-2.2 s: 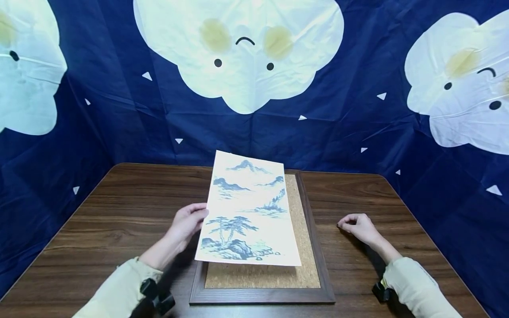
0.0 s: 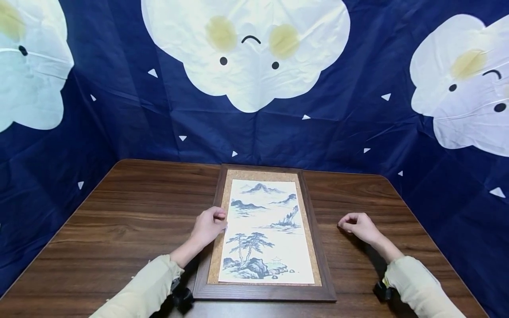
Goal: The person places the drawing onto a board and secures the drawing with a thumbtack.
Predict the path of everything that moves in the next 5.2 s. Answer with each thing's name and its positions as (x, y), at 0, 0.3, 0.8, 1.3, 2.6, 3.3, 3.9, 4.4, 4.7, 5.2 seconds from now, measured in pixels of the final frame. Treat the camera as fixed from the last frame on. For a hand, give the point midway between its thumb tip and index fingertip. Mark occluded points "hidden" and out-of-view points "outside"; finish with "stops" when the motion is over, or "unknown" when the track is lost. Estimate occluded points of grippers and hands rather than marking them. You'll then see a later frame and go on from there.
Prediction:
small dark thumbtack: hidden (332, 218) (310, 207) (297, 202) (286, 197) (279, 189) (276, 184) (271, 183) (267, 184) (267, 184)
left hand: (217, 219) (205, 211) (202, 222) stops
right hand: (335, 226) (327, 219) (305, 208) (290, 204) (279, 199) (274, 190) (269, 185) (265, 184) (261, 184) (261, 183)

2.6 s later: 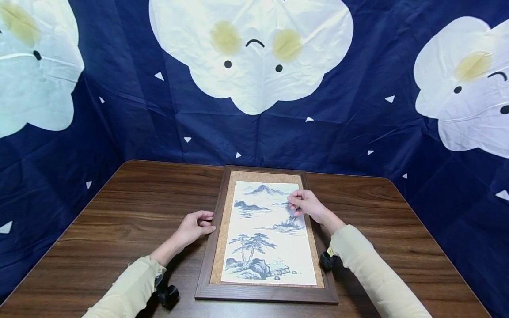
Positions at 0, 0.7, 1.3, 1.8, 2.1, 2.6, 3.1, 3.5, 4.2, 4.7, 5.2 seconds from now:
small dark thumbtack: (289, 198) (282, 190) (279, 185) (274, 185) stops
right hand: (282, 200) (276, 192) (272, 186) (268, 185) stops

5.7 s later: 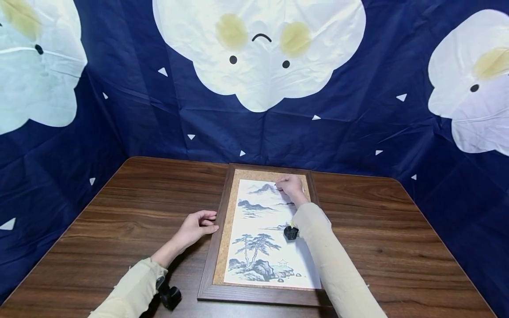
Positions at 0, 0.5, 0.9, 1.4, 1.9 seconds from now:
right hand: (270, 184) (275, 182) (290, 186) (320, 193) (342, 204)

